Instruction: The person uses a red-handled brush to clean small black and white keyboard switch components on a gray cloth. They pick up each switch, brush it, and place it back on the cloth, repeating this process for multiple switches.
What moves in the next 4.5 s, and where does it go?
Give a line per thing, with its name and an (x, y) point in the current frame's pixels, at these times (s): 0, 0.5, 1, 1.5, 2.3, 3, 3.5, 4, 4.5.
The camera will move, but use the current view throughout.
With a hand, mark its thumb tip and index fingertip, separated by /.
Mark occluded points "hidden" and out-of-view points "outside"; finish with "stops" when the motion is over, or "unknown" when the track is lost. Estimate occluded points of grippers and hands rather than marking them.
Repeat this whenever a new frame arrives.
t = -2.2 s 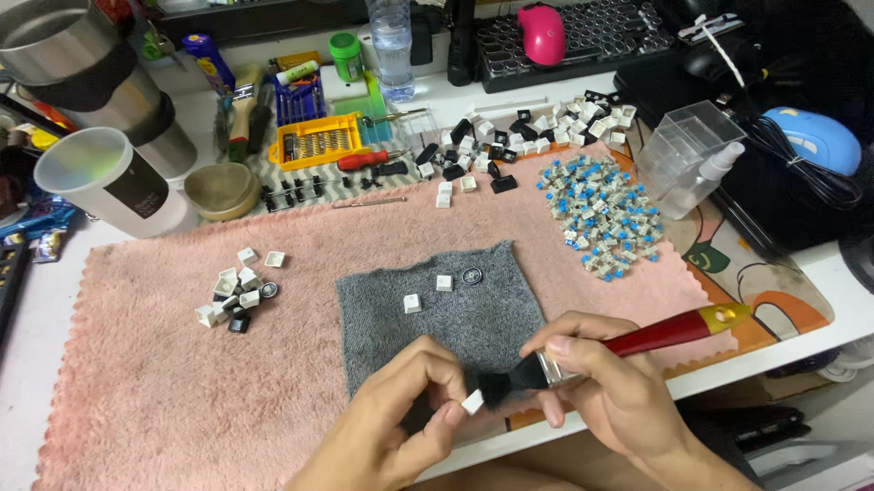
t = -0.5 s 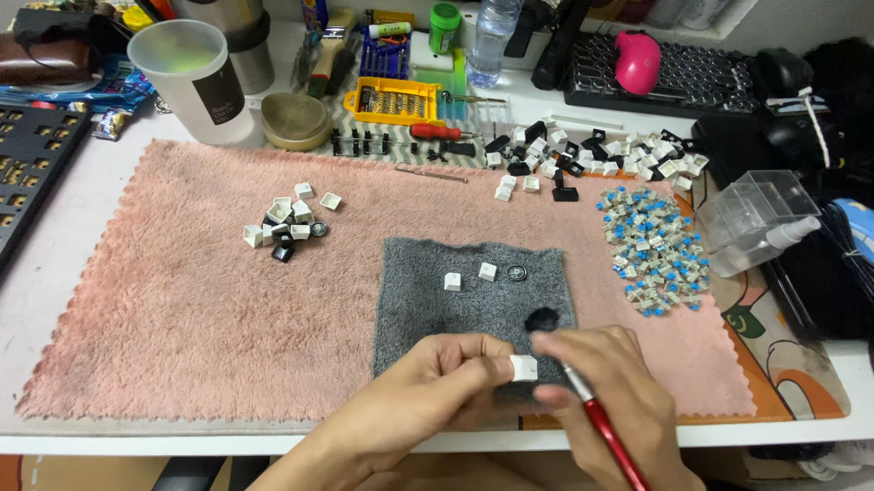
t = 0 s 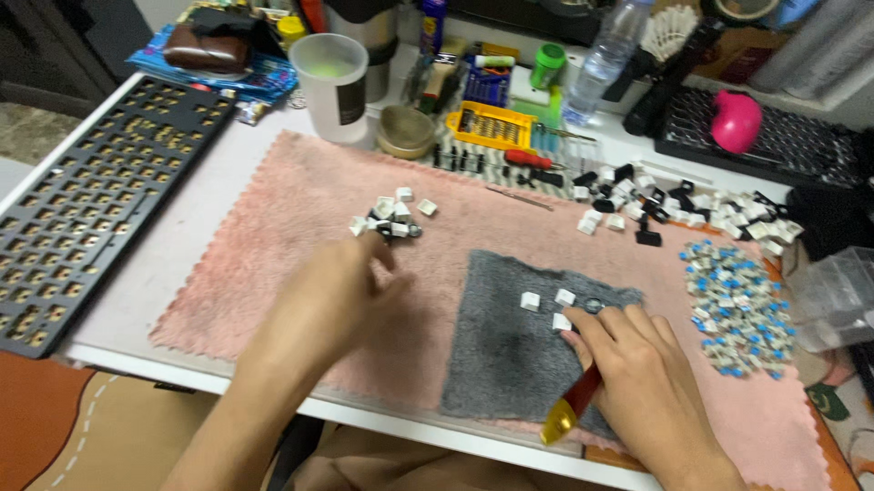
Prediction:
red-handled brush: (584, 389) (656, 399) (740, 418) (655, 318) (647, 297) (570, 453) (730, 419) (681, 444) (773, 428)
black keycap: (385, 236) (448, 294) (516, 357) (521, 355) (517, 357) (525, 353) (530, 350) (557, 350) (538, 322)
left hand: (410, 280)/(387, 274) (394, 253)/(369, 247) (515, 369)/(528, 357) (536, 438)/(523, 365) (530, 435)/(520, 367) (486, 393)/(489, 350) (516, 352)/(564, 310) (551, 362)/(548, 307) (530, 337)/(562, 281)
right hand: (565, 340)/(566, 312) (602, 356)/(603, 322) (638, 396)/(632, 372) (554, 334)/(550, 338) (557, 325)/(555, 335) (528, 422)/(525, 394) (635, 377)/(632, 372) (598, 380)/(598, 363) (654, 356)/(651, 343)

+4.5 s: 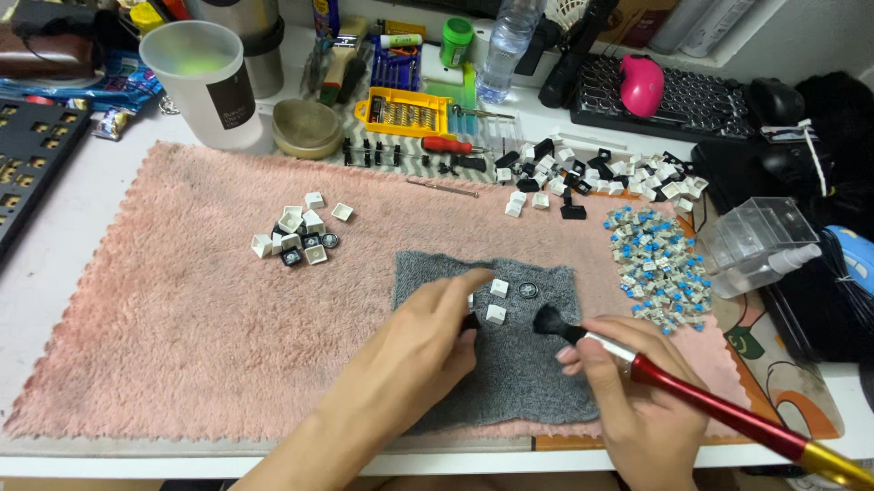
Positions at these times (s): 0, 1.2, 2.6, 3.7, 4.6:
red-handled brush: (696, 398) (668, 440) (652, 431) (696, 428) (706, 450)
white keycap: (315, 254) (428, 304) (478, 336) (489, 343) hidden
left hand: (464, 340)/(488, 276) (429, 311)/(429, 295) (472, 351)/(474, 336) (482, 357)/(493, 333) (501, 375)/(520, 352)
right hand: (584, 343)/(580, 328) (541, 382)/(539, 361) (554, 369)/(535, 347) (573, 371)/(554, 364) (575, 381)/(560, 375)

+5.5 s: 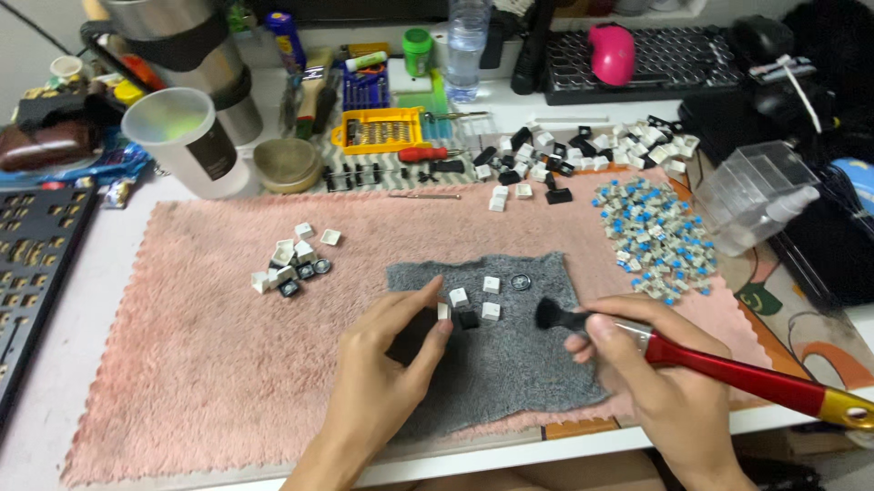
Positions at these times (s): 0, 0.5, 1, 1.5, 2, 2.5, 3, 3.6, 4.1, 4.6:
red-handled brush: (710, 366) (676, 363) (657, 365) (652, 382) (652, 385) (643, 419) (556, 449) (541, 437) (640, 410) (661, 420)
black keycap: (289, 288) (289, 288) (293, 284) (319, 304) (335, 310) (479, 375) (474, 375) (471, 378) (479, 370) (485, 355)
left hand: (445, 324)/(443, 281) (438, 336)/(430, 311) (305, 289)/(280, 285) (338, 303)/(327, 277) (350, 315)/(348, 294) (482, 391)/(482, 319) (480, 394)/(453, 296) (485, 393)/(452, 296) (487, 387)/(480, 357) (486, 364)/(491, 353)
right hand: (594, 322)/(583, 314) (575, 328)/(567, 318) (560, 337)/(550, 328) (546, 351)/(532, 347) (548, 354)/(534, 344) (536, 377)/(535, 360) (491, 403)/(480, 380) (485, 400)/(484, 379) (546, 369)/(536, 355) (553, 374)/(550, 354)

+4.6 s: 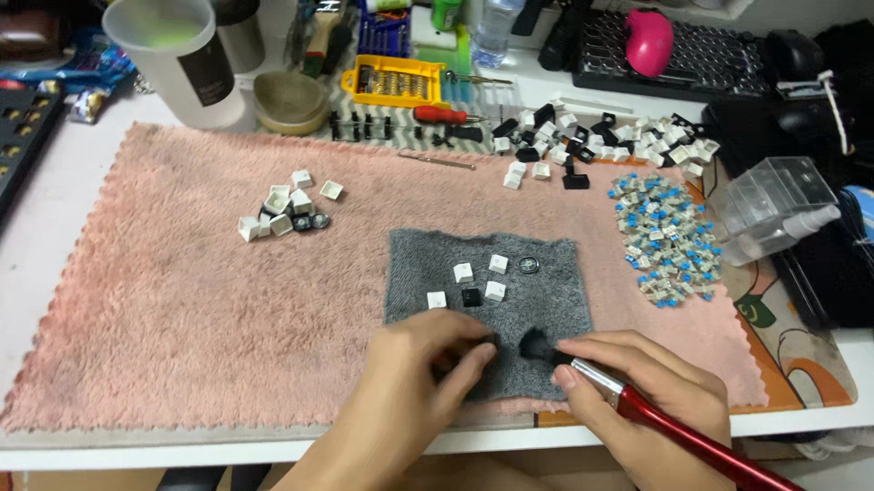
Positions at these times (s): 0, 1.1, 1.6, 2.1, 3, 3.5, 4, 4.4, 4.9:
red-handled brush: (672, 430) (718, 417) (666, 369) (700, 414) (664, 376) (671, 387) (685, 401) (674, 413) (647, 420)
black keycap: (489, 341) (519, 375) (520, 392) (505, 368) (428, 268) stops
black keycap: (302, 222) (302, 222) (302, 222) (302, 222) (302, 222) (385, 266) (478, 315) (510, 337) (508, 329)
left hand: (489, 351)/(495, 340) (509, 396)/(507, 393) (514, 414)/(525, 377) (508, 392)/(505, 364) (300, 235)/(284, 212) (317, 230)/(316, 224) (482, 332)/(475, 303) (513, 358)/(511, 331) (508, 342)/(510, 324)
right hand: (560, 369)/(560, 349) (578, 381)/(560, 375) (583, 364)/(558, 380) (578, 359)/(562, 360) (568, 338)/(557, 327) (566, 344)/(549, 339) (568, 352)/(554, 348) (566, 355)/(554, 341) (553, 360)/(540, 343)

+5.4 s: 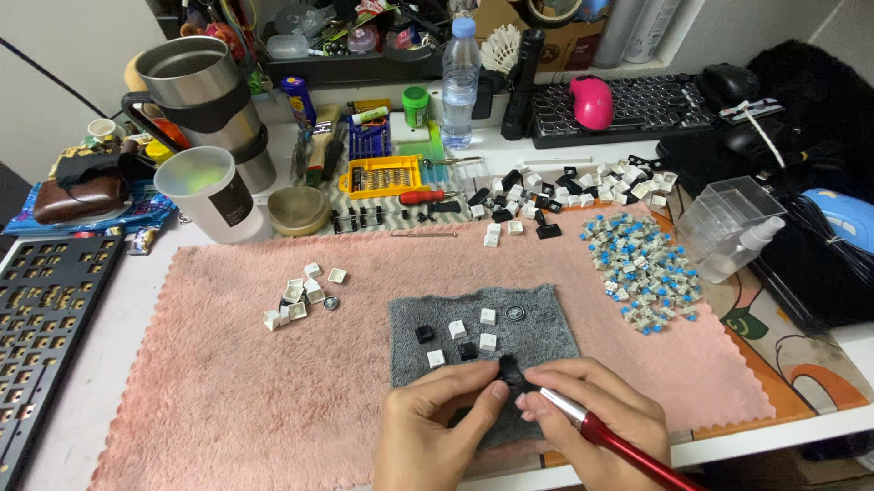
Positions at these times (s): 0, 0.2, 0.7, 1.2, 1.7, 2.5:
red-handled brush: (625, 450) (647, 437) (657, 436) (669, 442) (674, 427) (685, 445)
black keycap: (503, 372) (497, 368) (496, 373) (500, 375) (515, 394) (506, 392)
left hand: (503, 391)/(503, 373) (495, 384)/(500, 365) (491, 381)/(504, 360) (496, 388)/(507, 363) (499, 402)/(527, 379) (501, 406)/(514, 378)
right hand: (536, 395)/(527, 383) (546, 388)/(536, 376) (549, 401)/(533, 395) (555, 397)/(538, 392) (560, 398)/(545, 402) (566, 397)/(547, 396)

